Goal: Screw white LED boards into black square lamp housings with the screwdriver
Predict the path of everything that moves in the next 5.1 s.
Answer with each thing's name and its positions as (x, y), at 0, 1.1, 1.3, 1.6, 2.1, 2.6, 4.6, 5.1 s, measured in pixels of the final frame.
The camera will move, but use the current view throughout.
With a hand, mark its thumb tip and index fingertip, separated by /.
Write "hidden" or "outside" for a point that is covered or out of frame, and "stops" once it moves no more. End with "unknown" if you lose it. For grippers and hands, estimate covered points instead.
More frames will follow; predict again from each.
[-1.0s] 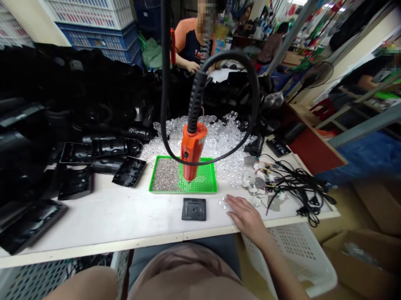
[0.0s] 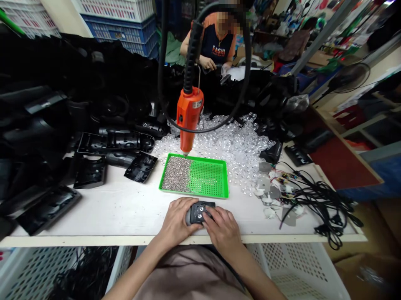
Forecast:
black square lamp housing: (201, 212) (202, 213) (202, 212) (201, 209) (215, 208) (209, 205) stops
clear plastic lens: (200, 212) (203, 213) (203, 211) (207, 209) (207, 207) stops
white LED board with black power cord: hidden hidden hidden hidden (351, 202) (372, 170) hidden hidden
tangled bunch of black cords with circuit boards: (313, 200) (313, 200) (313, 200) (313, 200) (313, 200) (318, 196) (322, 194) (322, 194)
left hand: (199, 223)/(198, 201) (198, 222)/(197, 202) (199, 223)/(197, 201) (198, 208)/(195, 194) (222, 214)/(231, 207) (294, 209)/(287, 202) unknown
right hand: (206, 221)/(202, 215) (203, 219)/(205, 214) (203, 221)/(202, 214) (247, 214)/(242, 204) (363, 207)/(354, 200) outside/(386, 171) unknown

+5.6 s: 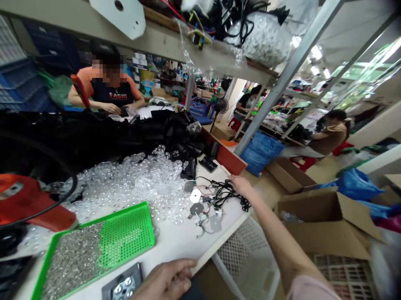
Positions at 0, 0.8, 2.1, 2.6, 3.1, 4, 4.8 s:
white LED board with black power cord: hidden (233, 173) (247, 191) (259, 171) (256, 173) (247, 192) (278, 212)
tangled bunch of black cords with circuit boards: (222, 196) (223, 192) (226, 197) (229, 192) (229, 186) (220, 184) (228, 187)
left hand: (188, 282)/(192, 263) (203, 191)/(203, 190) (235, 239)/(233, 241) (235, 206)/(220, 180) (227, 191)/(218, 174) (228, 200)/(232, 196) (217, 176)/(220, 174)
right hand: (227, 183)/(228, 179) (243, 175)/(234, 161) (255, 158)/(244, 155) (282, 128)/(262, 125) (288, 137)/(268, 130) (274, 167)/(259, 160) (253, 173)/(245, 171)

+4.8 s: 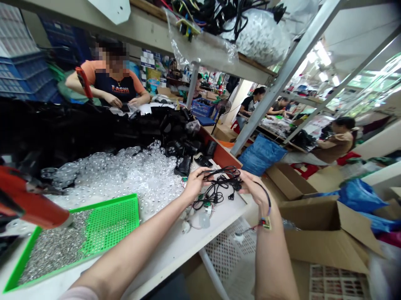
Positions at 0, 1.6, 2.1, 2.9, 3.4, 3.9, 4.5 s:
black square lamp housing: (95, 276) (95, 276) (95, 276) (98, 289) (90, 292) (96, 287) (95, 288)
white LED board with black power cord: (264, 212) (146, 260) (128, 261) (95, 288) (91, 292) (90, 290) (94, 289)
tangled bunch of black cords with circuit boards: (217, 185) (205, 207) stops
left hand: (207, 173)/(211, 171) (143, 265)/(150, 255) (113, 264)/(125, 255) outside/(88, 277) outside/(83, 279) (87, 296)/(87, 276) (86, 294)/(87, 274)
right hand: (242, 172)/(236, 170) (211, 184)/(209, 179) (132, 276)/(137, 230) outside/(91, 298) outside/(93, 297) (140, 272)/(135, 267) (141, 278)/(129, 271)

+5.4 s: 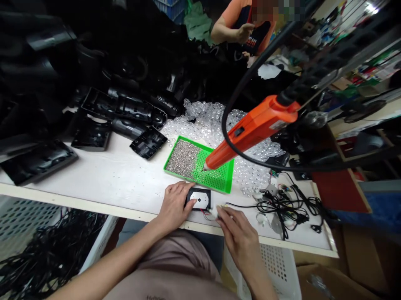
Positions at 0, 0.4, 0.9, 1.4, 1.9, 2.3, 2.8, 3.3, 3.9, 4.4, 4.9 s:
orange electric screwdriver: (252, 131) (252, 131) (252, 131) (279, 129) (277, 165) (259, 164) (294, 161) (288, 184) (311, 202) (256, 187) (288, 215)
left hand: (194, 198)/(195, 185) (194, 202)/(195, 185) (192, 208)/(195, 184) (203, 201)/(205, 194) (202, 201)/(204, 192) (201, 199)/(204, 193) (199, 203)/(204, 189) (202, 204)/(203, 203) (200, 209)/(200, 190) (201, 202)/(202, 192) (199, 200)/(201, 191)
right hand: (224, 222)/(217, 208) (207, 206)/(197, 201) (217, 198)/(207, 180) (228, 146)/(238, 126) (260, 168)/(248, 148) (244, 167)/(236, 152) (276, 165)/(254, 145) (277, 202)/(235, 163) (295, 225)/(251, 172) (236, 198)/(220, 177) (263, 201)/(244, 169)

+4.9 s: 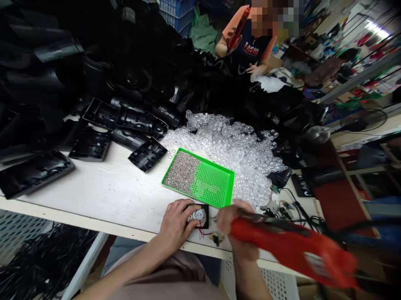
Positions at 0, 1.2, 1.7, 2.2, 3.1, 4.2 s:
orange electric screwdriver: (291, 247) (278, 223) (259, 226) (277, 242) (285, 189) (251, 257)
right hand: (266, 235)/(245, 194) (265, 239)/(243, 191) (232, 235)/(222, 203) (258, 238)/(237, 198) (259, 194)/(250, 167) (226, 242)/(203, 218)

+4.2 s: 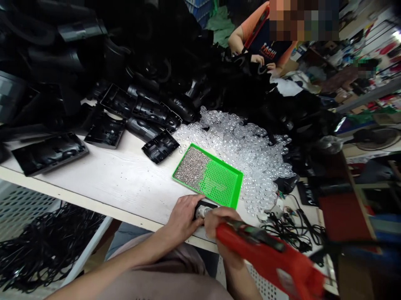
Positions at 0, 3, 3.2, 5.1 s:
black square lamp housing: (206, 209) (203, 224) (200, 221) (209, 245)
orange electric screwdriver: (269, 258) (262, 207) (281, 163) (281, 163)
white LED board with black power cord: (203, 211) (206, 219) (204, 216) outside
left hand: (203, 215)/(206, 197) (211, 236)/(208, 201) (204, 232)/(206, 204) outside/(59, 220)
right hand: (244, 241)/(218, 215) (228, 223)/(231, 201) (208, 222)/(207, 209) outside

